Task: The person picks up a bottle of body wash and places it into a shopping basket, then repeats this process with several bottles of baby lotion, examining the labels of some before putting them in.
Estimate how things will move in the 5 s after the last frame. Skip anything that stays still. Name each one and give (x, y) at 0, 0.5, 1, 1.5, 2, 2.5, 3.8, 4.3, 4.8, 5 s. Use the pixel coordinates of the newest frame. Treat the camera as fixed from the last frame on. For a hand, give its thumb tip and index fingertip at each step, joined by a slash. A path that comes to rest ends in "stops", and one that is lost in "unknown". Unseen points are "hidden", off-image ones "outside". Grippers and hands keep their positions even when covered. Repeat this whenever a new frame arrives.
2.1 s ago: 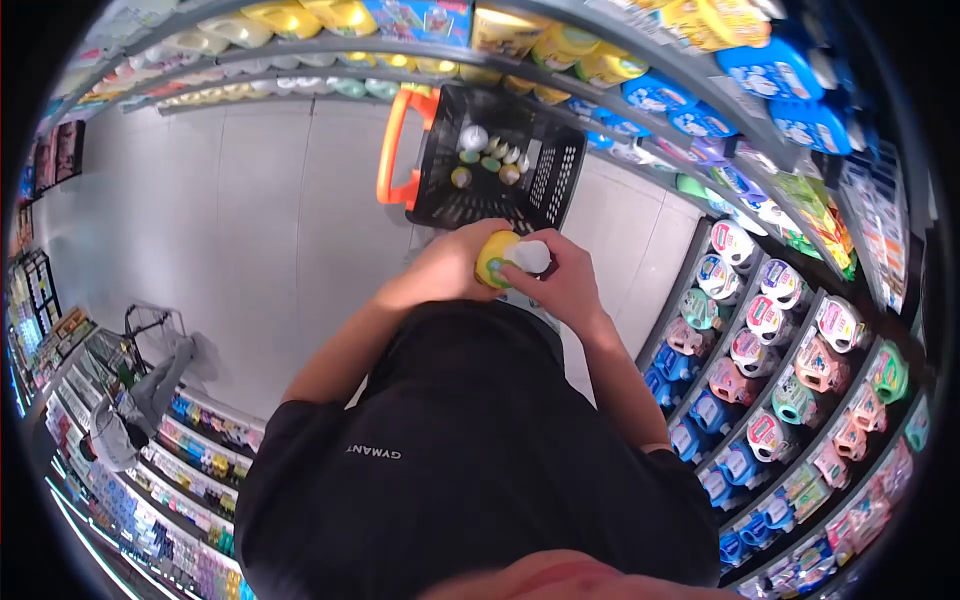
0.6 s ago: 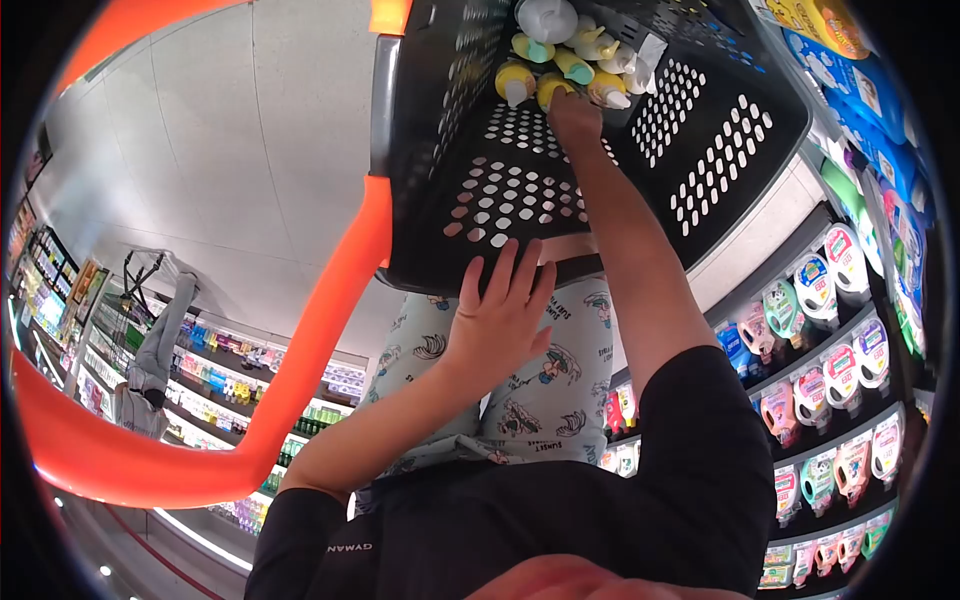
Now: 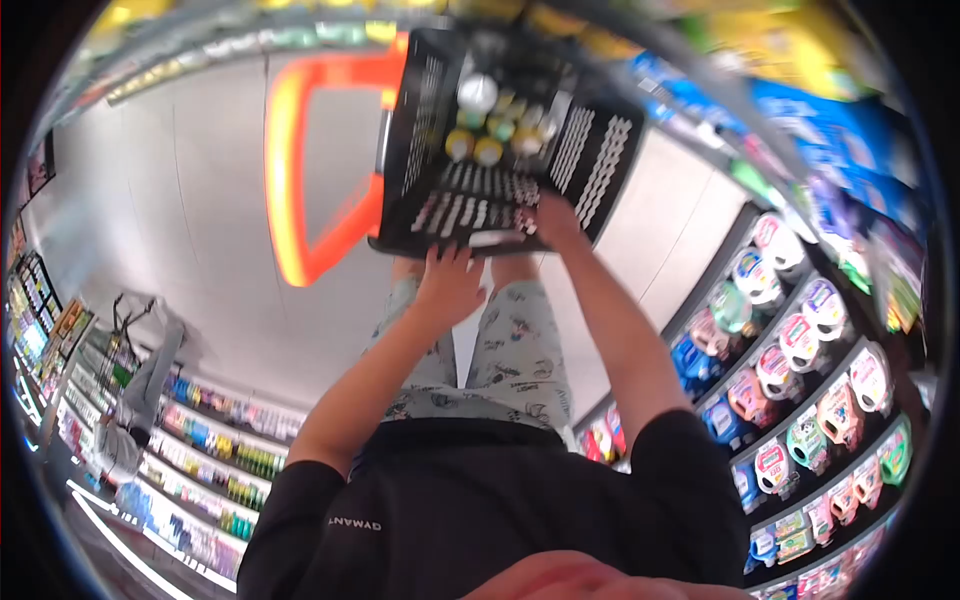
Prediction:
yellow pump bottle with green top: hidden hidden hidden hidden hidden hidden (535, 192) (523, 169) (514, 165) (509, 160)
left hand: (482, 292)/(476, 259) (619, 578)/(633, 530) unknown
right hand: (522, 212)/(539, 203) (628, 346)/(632, 347) (627, 367)/(625, 357) (629, 385)/(622, 377) (675, 373)/(664, 363) unknown

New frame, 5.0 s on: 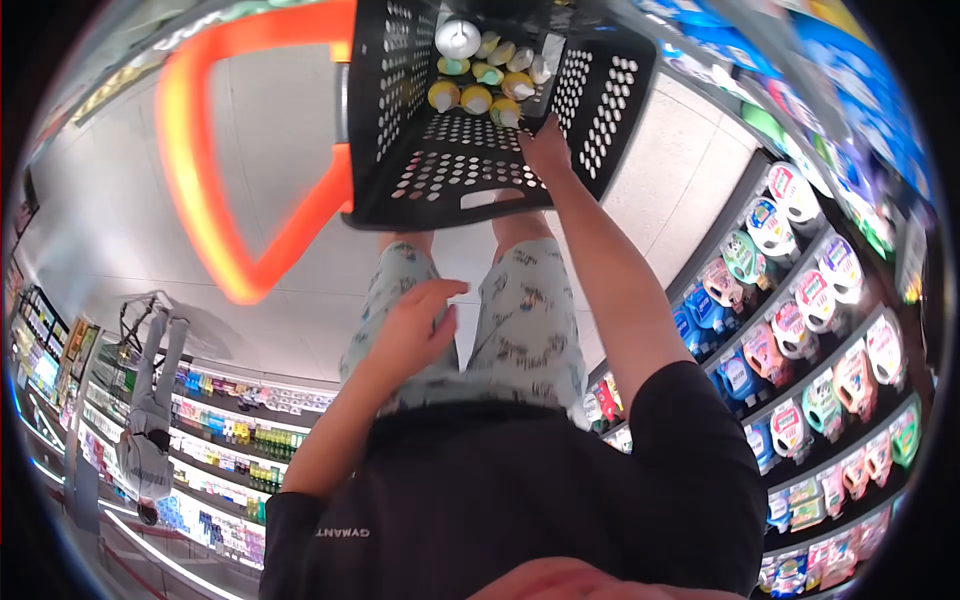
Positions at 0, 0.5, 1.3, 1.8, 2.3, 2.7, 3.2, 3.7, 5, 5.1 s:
black shopping basket with orange handle: (492, 105) (492, 105) (508, 104) (527, 102) (522, 106) (516, 110) (463, 101) (412, 102) stops
yellow pump bottle with green top: (506, 112) (506, 112) (506, 112) (506, 112) (506, 112) (506, 112) (506, 112) (506, 112) (485, 114) (491, 125)
left hand: (452, 312)/(463, 288) (276, 398)/(178, 321) (280, 263)/(186, 189) (297, 257)/(212, 183) (288, 246)/(227, 189) (277, 271)/(233, 209) (219, 265)/(191, 226) (216, 268)/(149, 257) (421, 250)/(431, 221) (415, 277)/(427, 248)
right hand: (519, 136)/(553, 114) (650, 317)/(673, 288) (612, 374)/(608, 375) (667, 330)/(663, 332) (674, 336)/(668, 336) (611, 354)/(607, 341) (586, 332)/(586, 315) (529, 205)/(540, 195) (477, 136)/(482, 121) (485, 158)/(497, 139)

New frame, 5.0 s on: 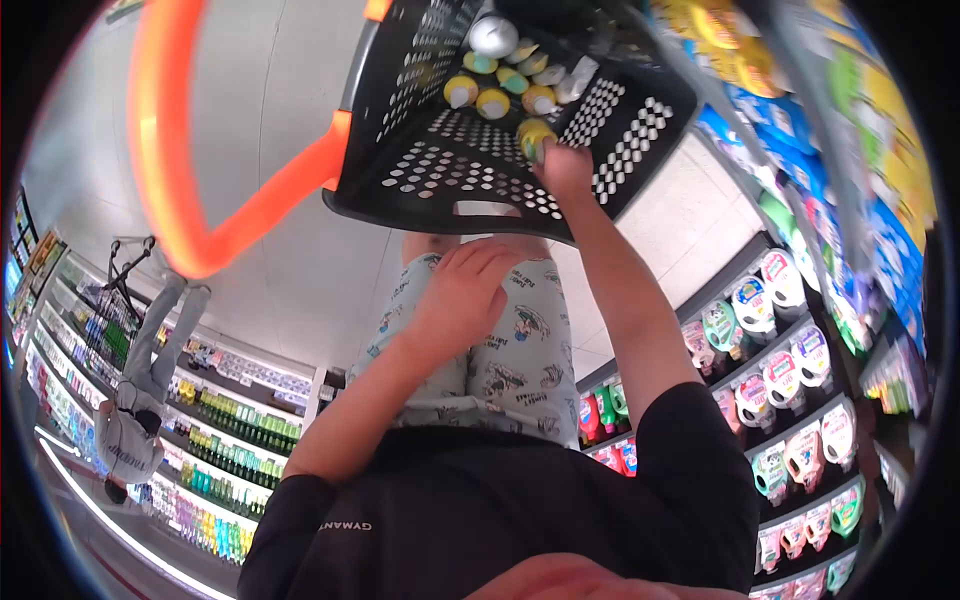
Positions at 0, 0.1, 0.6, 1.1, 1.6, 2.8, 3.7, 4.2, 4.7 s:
yellow pump bottle with green top: (537, 141) (548, 156) (671, 440) outside hidden hidden hidden hidden hidden
left hand: (494, 287)/(515, 260) (489, 316)/(510, 290) outside unknown
right hand: (538, 166)/(548, 153) (557, 199)/(575, 185) outside unknown

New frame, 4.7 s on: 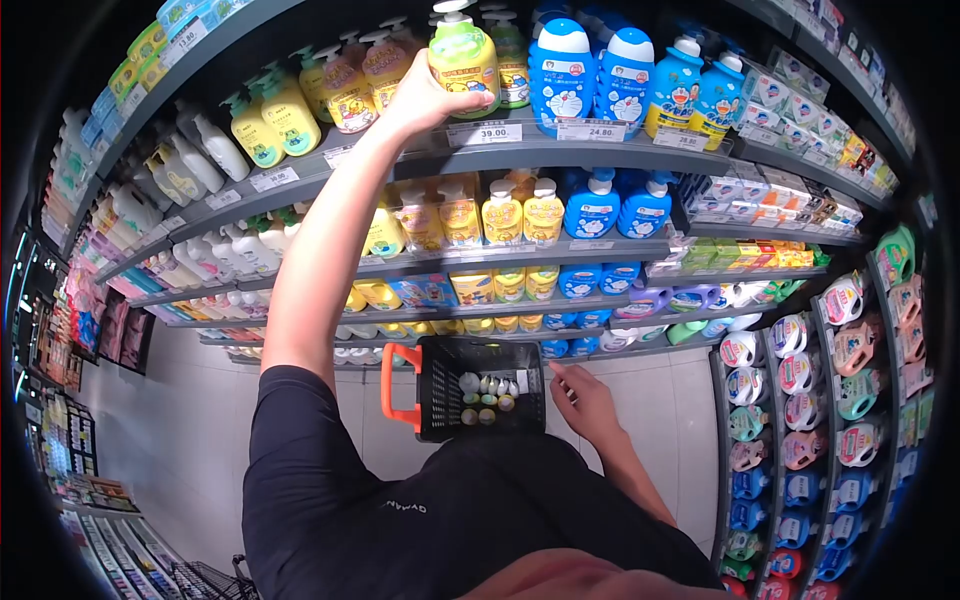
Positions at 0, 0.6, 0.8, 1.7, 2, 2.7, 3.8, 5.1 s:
yellow pump bottle with green top: (487, 415) (487, 415) (487, 415) (487, 415) (487, 415) (487, 415) (484, 412) (470, 389)
yellow pump bottle with green top: (463, 64) (490, 79) (489, 79) (502, 78) stops
left hand: (487, 101)/(457, 59) (507, 116)/(499, 88) (497, 108)/(479, 87) (514, 106)/(485, 84) (484, 117)/(455, 80) (481, 424)/(482, 419) (496, 442)/(498, 431) (477, 425)/(462, 367)
right hand: (557, 387)/(552, 366) (553, 391)/(550, 375) (553, 393)/(549, 378) (548, 397)/(543, 382) (545, 395)/(540, 380) (514, 412)/(517, 405) (483, 423)/(488, 404) (477, 393)/(473, 367)

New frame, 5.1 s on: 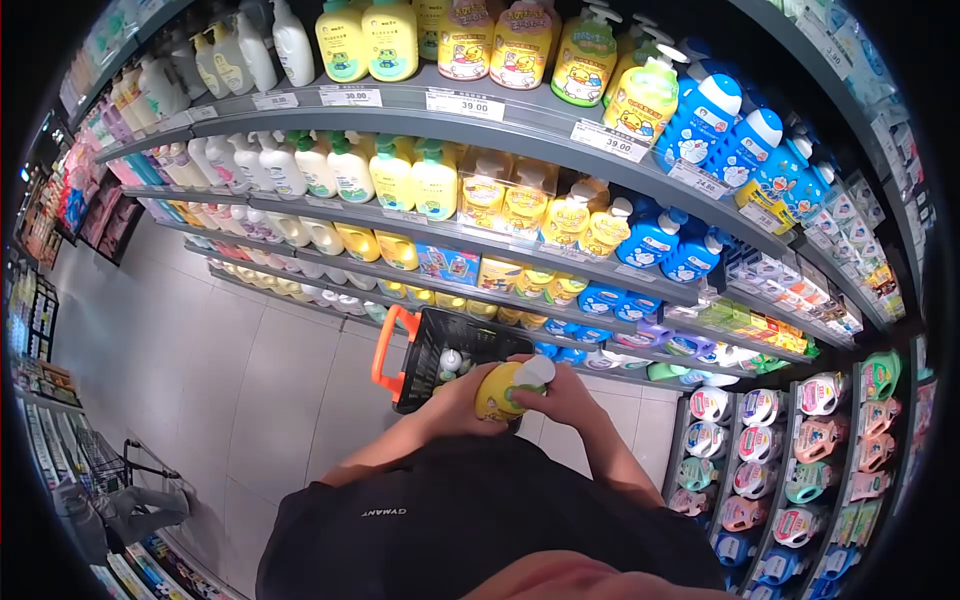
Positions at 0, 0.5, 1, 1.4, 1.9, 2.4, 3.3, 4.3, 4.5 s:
yellow pump bottle with green top: (506, 390) (514, 360) (502, 99) (581, 39) (580, 78) (587, 78) hidden hidden hidden
left hand: (503, 428)/(501, 364) (518, 402)/(511, 337) (523, 129)/(504, 80) (602, 66)/(571, 23) (589, 104)/(581, 65) (590, 117)/(560, 45) (466, 412)/(467, 404) (470, 426)/(475, 417) (470, 427)/(476, 418)
right hand: (515, 396)/(512, 367) (555, 355)/(541, 336) (587, 386)/(581, 363) (582, 394)/(576, 374) (582, 393)/(571, 378) (568, 384)/(555, 372) (481, 398)/(489, 393) (478, 387)/(481, 387) (479, 389)/(483, 388)

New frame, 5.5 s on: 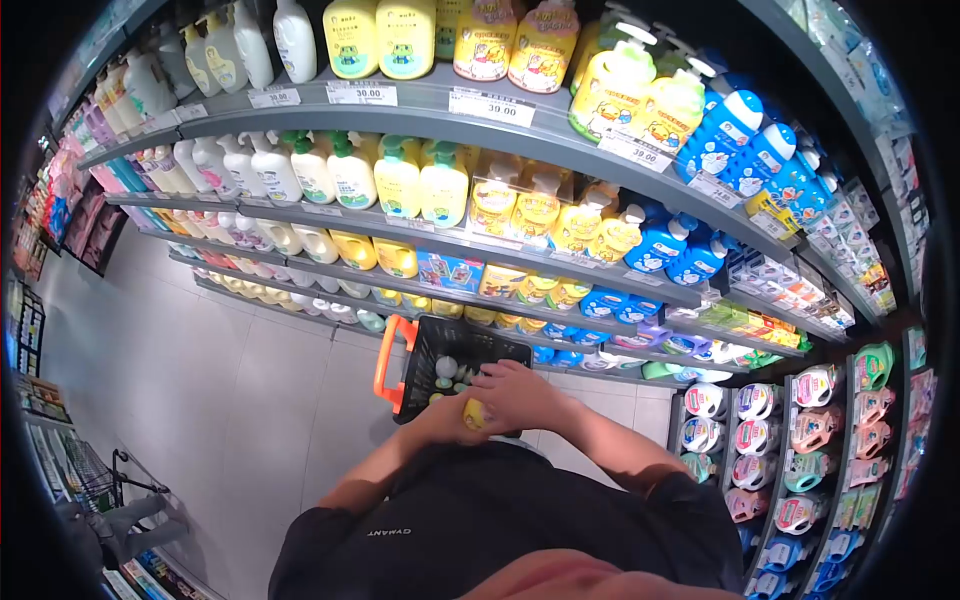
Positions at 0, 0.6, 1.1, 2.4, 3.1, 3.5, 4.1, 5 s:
black shopping basket with orange handle: (462, 364) (462, 364) (462, 364) (462, 364) (462, 364) (461, 374) (444, 374) (416, 368)
yellow pump bottle with pink top: (478, 412) (524, 129) (567, 38) (549, 68) (549, 68) (549, 68) (549, 68) hidden
left hand: (489, 438)/(484, 394) (542, 186)/(522, 101) (592, 64)/(557, 19) (547, 228)/(547, 171) (387, 405)/(357, 391) (389, 385)/(384, 386) (370, 381)/(366, 380) (364, 426)/(360, 422)
right hand: (485, 427)/(471, 391) (585, 415)/(578, 395) (589, 436)/(577, 416) (565, 417)/(552, 412) (579, 479)/(579, 487) (534, 487)/(531, 490) (492, 503)/(490, 506) (438, 414)/(443, 409)

